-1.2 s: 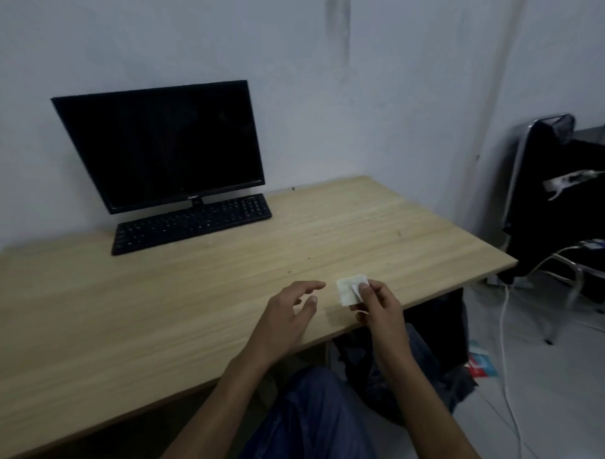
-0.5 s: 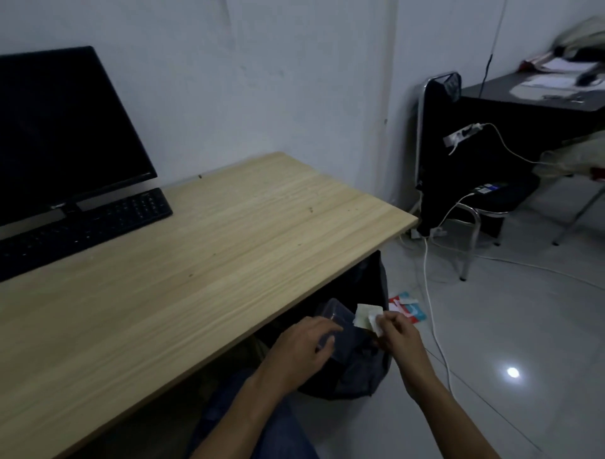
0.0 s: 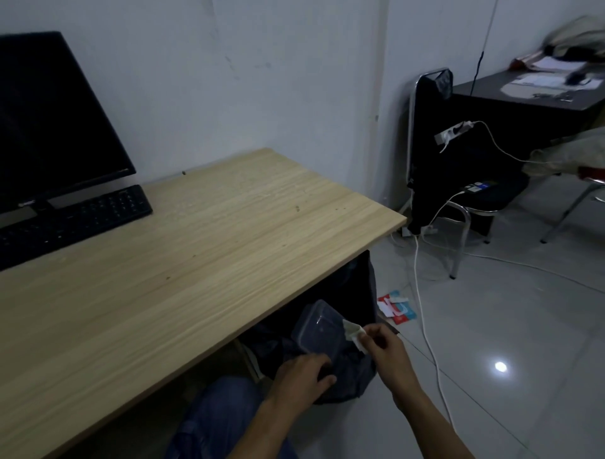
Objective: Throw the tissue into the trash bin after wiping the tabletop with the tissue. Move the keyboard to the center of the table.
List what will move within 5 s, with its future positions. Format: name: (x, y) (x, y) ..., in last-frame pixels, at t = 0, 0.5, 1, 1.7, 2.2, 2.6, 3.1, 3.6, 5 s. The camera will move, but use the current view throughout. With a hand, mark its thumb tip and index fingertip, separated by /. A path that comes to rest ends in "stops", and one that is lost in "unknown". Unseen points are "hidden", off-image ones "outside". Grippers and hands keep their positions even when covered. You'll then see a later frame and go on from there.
white folded tissue: (354, 334) (341, 336) hidden hidden hidden hidden hidden hidden hidden
black keyboard: (59, 229) (59, 229) (59, 229) (59, 229) (59, 229) (59, 229) (59, 229) (57, 234) (59, 258)
left hand: (335, 371)/(332, 358) (329, 376)/(323, 376) (334, 370)/(331, 367) (286, 310)/(293, 306) (99, 301)/(111, 299) (4, 294)/(16, 291) outside outside outside
right hand: (360, 336)/(359, 339) (347, 334)/(347, 332) (347, 336)/(343, 330) (294, 285)/(288, 297) (130, 275)/(121, 286) (60, 249)/(51, 255) (107, 220)/(112, 215) (126, 213)/(136, 199) (145, 236)/(139, 212)

